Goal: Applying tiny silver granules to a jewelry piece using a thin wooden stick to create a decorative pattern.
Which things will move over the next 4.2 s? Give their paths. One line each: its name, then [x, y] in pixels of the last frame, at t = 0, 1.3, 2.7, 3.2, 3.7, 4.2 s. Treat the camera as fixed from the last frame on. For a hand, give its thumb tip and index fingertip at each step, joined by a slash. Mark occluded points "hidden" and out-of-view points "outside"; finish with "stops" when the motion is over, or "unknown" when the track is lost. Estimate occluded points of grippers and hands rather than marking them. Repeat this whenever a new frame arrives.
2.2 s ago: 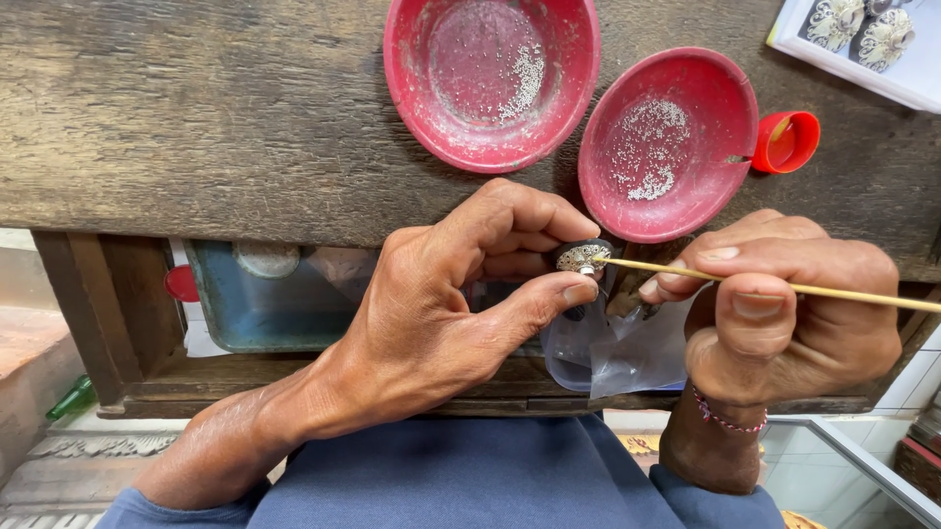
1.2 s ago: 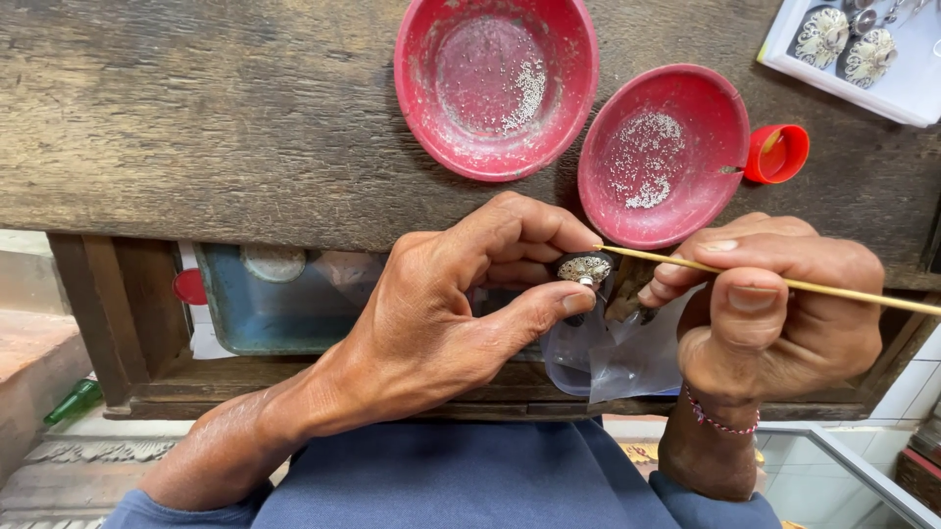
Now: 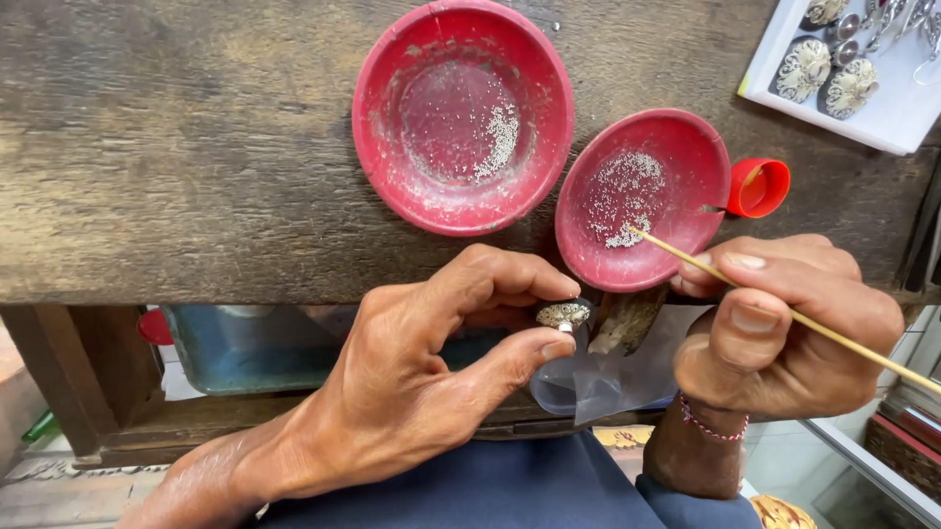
thin wooden stick: [801, 319] [783, 310] [704, 292] [729, 331] [811, 333] [824, 308]
right hand: [758, 290]/[758, 270] [741, 284]/[730, 269] [680, 235]/[681, 172] [697, 322]/[687, 264] [821, 388]/[817, 264] [796, 296]/[780, 245]

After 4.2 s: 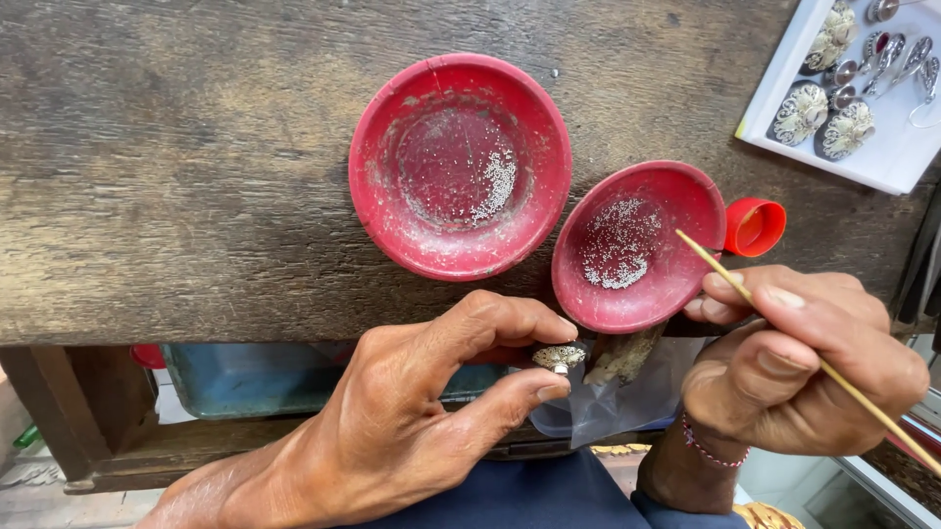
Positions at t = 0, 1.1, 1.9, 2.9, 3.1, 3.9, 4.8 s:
thin wooden stick: [818, 360] [785, 363] [808, 347] [796, 358] [792, 356] [786, 357] [780, 366]
right hand: [790, 350]/[775, 290] [750, 342]/[758, 310] [773, 316]/[774, 298] [741, 312]/[744, 291] [737, 311]/[748, 293] [729, 310]/[734, 295] [722, 311]/[731, 295]

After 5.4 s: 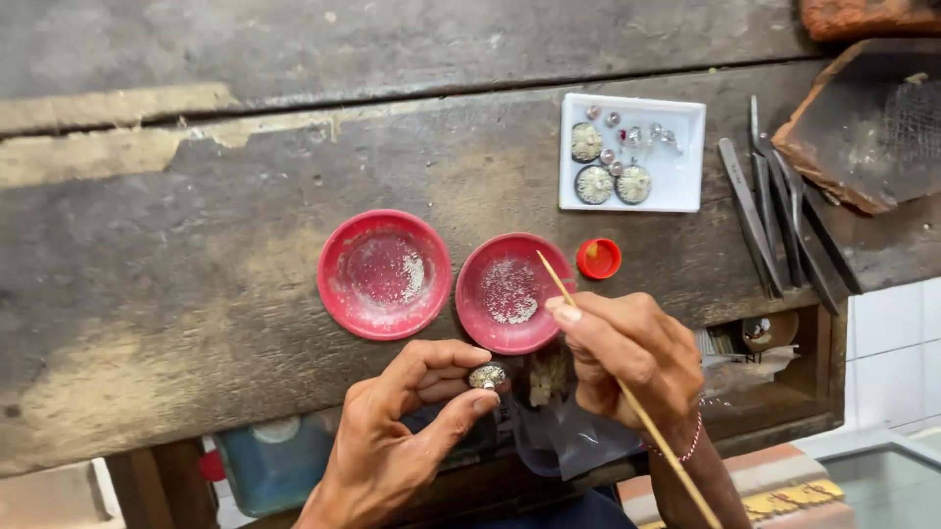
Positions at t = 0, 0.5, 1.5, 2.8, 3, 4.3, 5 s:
domed silver filigree jewelry piece: [487, 378] [510, 358] [509, 364] [498, 364] stops
thin wooden stick: [629, 397] [641, 413] [624, 389] [581, 320] [570, 332] [587, 356] [562, 363]
left hand: [492, 402]/[480, 360] [513, 383]/[502, 342] [512, 389]/[504, 348] [501, 386]/[494, 347] stops
right hand: [581, 340]/[568, 317] [618, 378]/[586, 332] [605, 356]/[581, 316] [568, 287]/[536, 261] [546, 295]/[521, 274] [563, 333]/[552, 301] [540, 346]/[523, 309]

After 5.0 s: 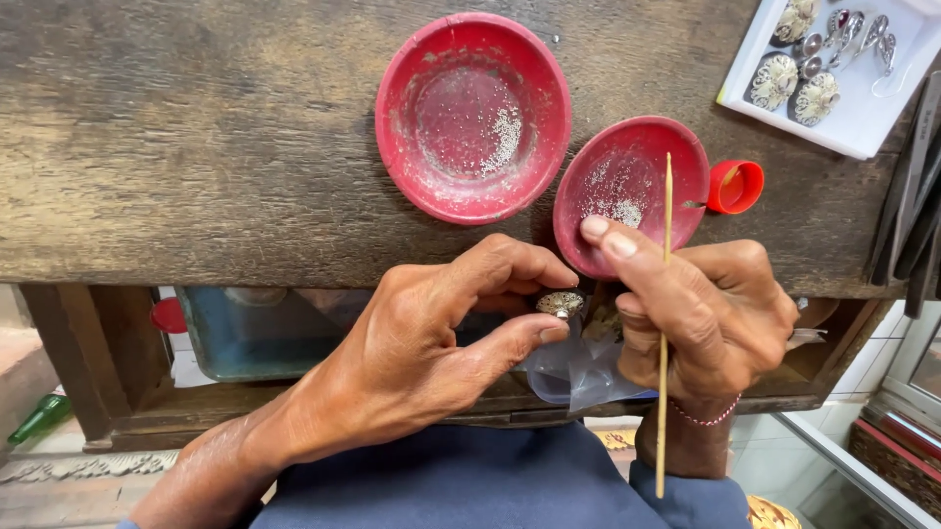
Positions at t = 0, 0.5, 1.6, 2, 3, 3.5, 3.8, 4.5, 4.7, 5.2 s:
thin wooden stick: [665, 325] [705, 322] [696, 324] [701, 331] [769, 328] [783, 321] [777, 320] [771, 317] [772, 317] [802, 322]
right hand: [639, 297]/[618, 241] [679, 295]/[667, 243] [666, 296]/[656, 243] [676, 300]/[663, 244] [717, 277]/[724, 258] [714, 266]/[715, 256] [707, 266]/[711, 258] [699, 261]/[704, 258] [697, 258]/[705, 257] [725, 279]/[727, 266]

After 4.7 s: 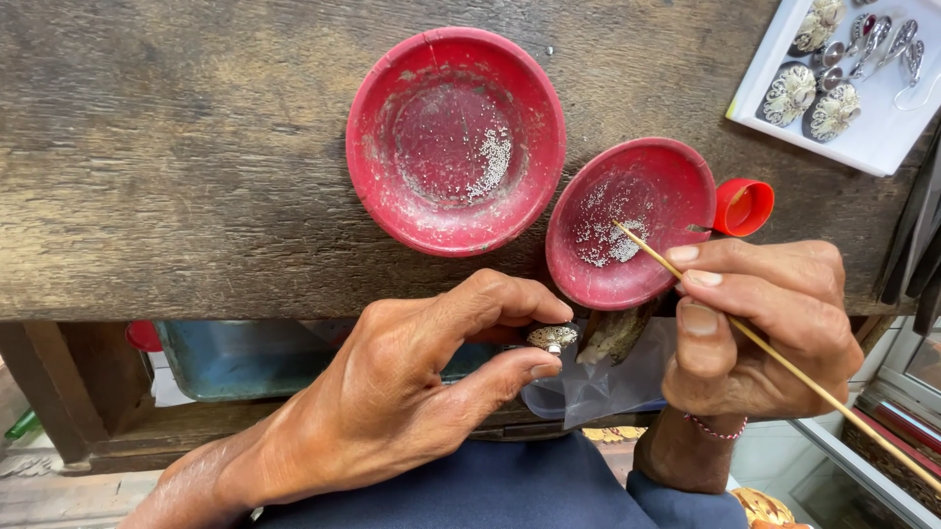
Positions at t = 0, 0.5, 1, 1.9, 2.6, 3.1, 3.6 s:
thin wooden stick: [779, 359] [812, 364] [805, 406] [776, 376] [765, 365] [761, 364] [764, 382]
right hand: [700, 290]/[708, 286] [729, 314]/[732, 297] [741, 380]/[738, 350] [709, 352]/[690, 322] [701, 343]/[685, 316] [704, 346]/[683, 319] [708, 364]/[699, 341]

